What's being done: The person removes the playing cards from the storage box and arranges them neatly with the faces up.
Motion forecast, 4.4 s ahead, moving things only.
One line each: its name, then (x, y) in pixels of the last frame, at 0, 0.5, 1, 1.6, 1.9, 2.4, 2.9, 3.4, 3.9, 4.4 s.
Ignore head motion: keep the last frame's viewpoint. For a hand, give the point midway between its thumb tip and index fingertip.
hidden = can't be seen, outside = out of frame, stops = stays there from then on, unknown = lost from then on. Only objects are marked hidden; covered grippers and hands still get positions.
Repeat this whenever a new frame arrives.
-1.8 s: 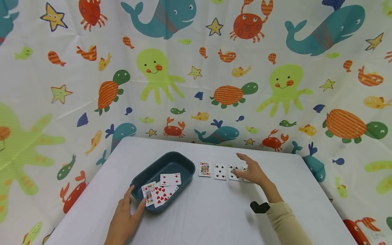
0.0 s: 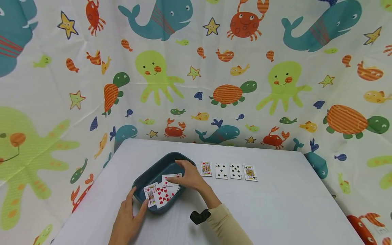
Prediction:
four of diamonds card: (171, 180) (171, 180) (168, 179) (167, 179) (166, 178) (165, 178) (165, 172) (175, 169) (191, 175) (203, 186)
right hand: (168, 170) (164, 174) (163, 178) (162, 180) (161, 180) (161, 180) (159, 173) (168, 170) (183, 175) (197, 188)

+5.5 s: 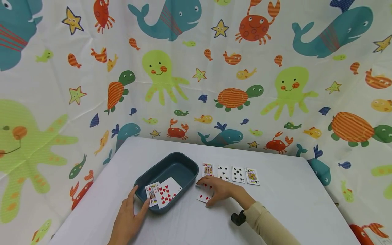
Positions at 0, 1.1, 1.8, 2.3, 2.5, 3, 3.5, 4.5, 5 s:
ten of hearts card: (165, 195) (165, 195) (165, 195) (165, 195) (165, 195) (164, 192) (163, 190) (162, 187) (161, 186)
right hand: (197, 196) (199, 185) (179, 178) (159, 186) (156, 188) (156, 191) (157, 193) (157, 191) (156, 189)

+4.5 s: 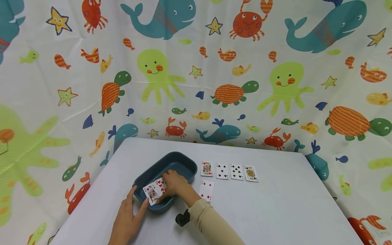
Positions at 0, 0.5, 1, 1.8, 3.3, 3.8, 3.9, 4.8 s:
ten of hearts card: (160, 187) (160, 186) (159, 187) (161, 184) (169, 175) (192, 176) (197, 177) (222, 191)
right hand: (156, 191) (154, 189) (154, 191) (158, 184) (161, 176) (184, 177) (189, 178) (214, 192)

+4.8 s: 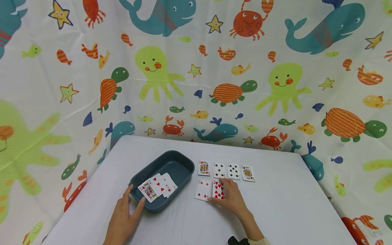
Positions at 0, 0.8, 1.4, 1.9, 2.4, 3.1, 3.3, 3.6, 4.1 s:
right hand: (211, 191) (211, 192) (211, 192) (198, 180) (172, 180) (155, 181) (153, 180) (150, 183) (148, 185)

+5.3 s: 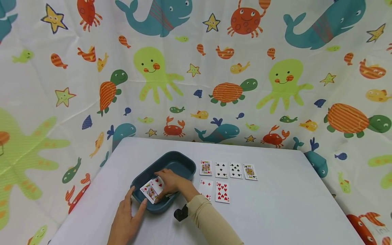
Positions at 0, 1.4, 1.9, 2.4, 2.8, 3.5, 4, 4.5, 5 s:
three of hearts card: (159, 184) (164, 177) (180, 177) (200, 181) (220, 183) (239, 191) (238, 192) stops
right hand: (150, 188) (155, 180) (172, 180) (192, 183) (212, 185) (232, 193) (231, 194) (217, 184) (187, 178)

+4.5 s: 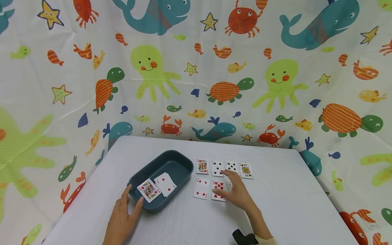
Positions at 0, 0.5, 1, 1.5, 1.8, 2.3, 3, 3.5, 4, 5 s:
right hand: (214, 182) (184, 176) (164, 181) (157, 183) (158, 184) (157, 187) (157, 188) (157, 189) (157, 186) (154, 184)

